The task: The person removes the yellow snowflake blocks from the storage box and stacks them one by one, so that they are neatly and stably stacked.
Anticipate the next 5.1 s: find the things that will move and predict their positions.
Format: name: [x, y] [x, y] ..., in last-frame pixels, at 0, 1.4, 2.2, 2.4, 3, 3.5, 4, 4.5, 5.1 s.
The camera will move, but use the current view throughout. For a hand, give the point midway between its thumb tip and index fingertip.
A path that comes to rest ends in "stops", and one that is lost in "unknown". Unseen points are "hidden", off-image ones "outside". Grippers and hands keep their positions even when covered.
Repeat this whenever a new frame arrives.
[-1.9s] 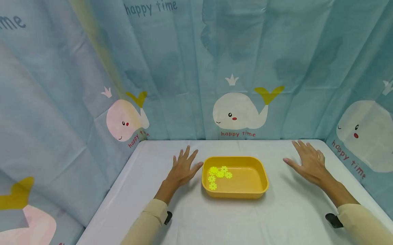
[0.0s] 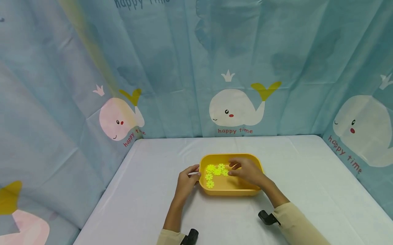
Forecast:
yellow snowflake block: [225, 172] [226, 175] [226, 176] [227, 176] [232, 170] [244, 165] [257, 164] [269, 164] [280, 168]
right hand: [225, 169] [223, 177] [225, 177] [224, 177] [231, 170] [244, 165] [258, 163] [270, 163] [281, 169]

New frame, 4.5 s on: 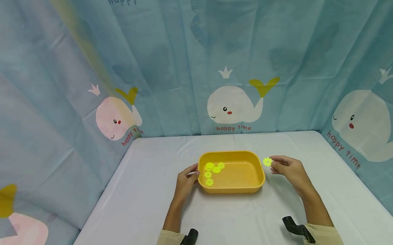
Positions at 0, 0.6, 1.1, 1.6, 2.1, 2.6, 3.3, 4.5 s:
yellow snowflake block: [268, 162] [279, 166] [281, 170] stops
right hand: [269, 161] [280, 166] [284, 170] [284, 172] [283, 169] [278, 162] [261, 157] [218, 173]

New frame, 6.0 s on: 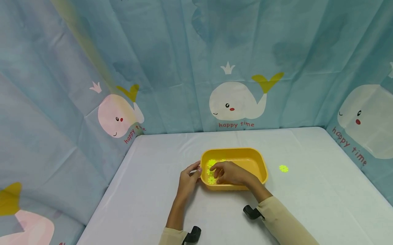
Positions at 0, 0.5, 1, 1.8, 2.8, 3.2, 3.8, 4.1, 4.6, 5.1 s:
yellow snowflake block: [212, 180] [212, 180] [213, 180] [215, 180] [222, 174] [234, 169] [257, 160] [270, 157] [283, 161] [285, 165]
right hand: [210, 178] [210, 182] [210, 183] [212, 183] [221, 173] [232, 168] [257, 158] [270, 155] [284, 159] [288, 164]

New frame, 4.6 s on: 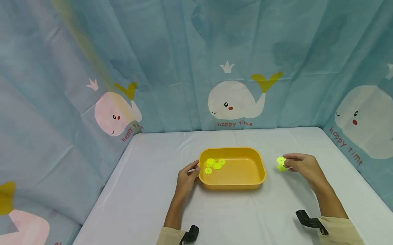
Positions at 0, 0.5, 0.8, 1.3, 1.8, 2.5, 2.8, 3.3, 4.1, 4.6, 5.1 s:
right hand: [282, 159] [286, 164] [285, 166] [285, 167] [285, 165] [274, 153] [263, 151] [245, 155] [225, 162] [219, 166] [215, 168]

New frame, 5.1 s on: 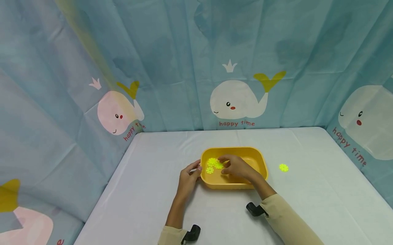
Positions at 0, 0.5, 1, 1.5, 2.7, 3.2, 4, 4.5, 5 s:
yellow snowflake block: [219, 165] [219, 165] [219, 167] [219, 167] [220, 167] [222, 166] [245, 159] [266, 156] [282, 158]
right hand: [216, 167] [215, 167] [214, 168] [215, 170] [218, 170] [222, 166] [243, 159] [266, 156] [283, 157]

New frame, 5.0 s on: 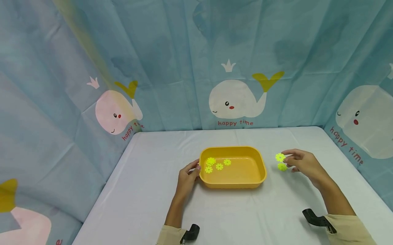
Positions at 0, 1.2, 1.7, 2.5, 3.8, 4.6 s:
yellow snowflake block: [280, 157] [283, 166] stops
right hand: [281, 157] [287, 166] [287, 166] [275, 153] [234, 158] [224, 162]

